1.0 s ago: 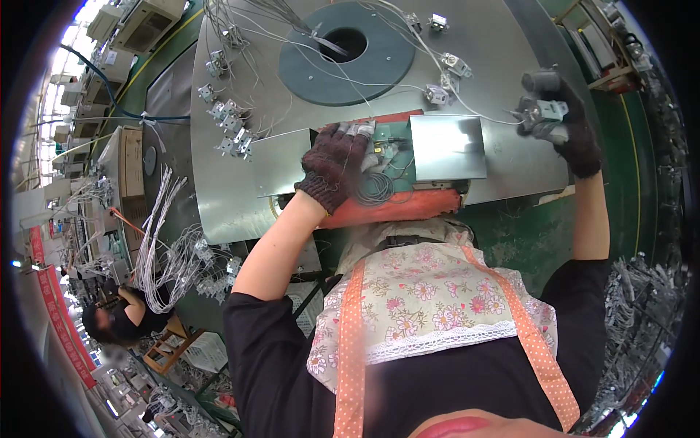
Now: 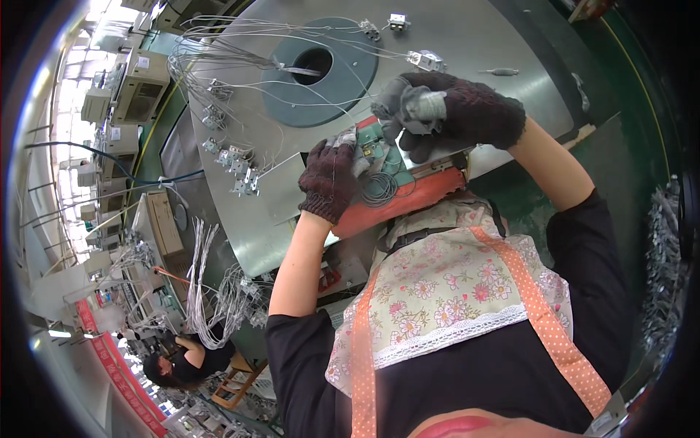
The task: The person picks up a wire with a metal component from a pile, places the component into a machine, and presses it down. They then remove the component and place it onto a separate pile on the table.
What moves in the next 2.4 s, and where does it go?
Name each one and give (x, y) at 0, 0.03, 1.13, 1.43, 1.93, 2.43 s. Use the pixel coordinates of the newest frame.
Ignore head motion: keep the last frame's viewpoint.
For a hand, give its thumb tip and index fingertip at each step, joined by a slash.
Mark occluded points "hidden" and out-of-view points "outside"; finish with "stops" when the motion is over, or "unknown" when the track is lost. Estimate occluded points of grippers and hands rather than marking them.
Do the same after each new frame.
metal component with wire: (407, 106) (410, 108) (378, 112) (377, 115) (377, 116) (364, 134)
left hand: (370, 161)/(353, 134) (369, 161)/(353, 134) (364, 162)/(359, 141) (365, 159)/(358, 137) (366, 159)/(357, 137) (366, 164)/(374, 149)
right hand: (415, 102)/(387, 107) (416, 105)/(387, 109) (385, 134)/(361, 104) (384, 128)/(360, 102) (384, 128)/(363, 104) (387, 141)/(347, 115)

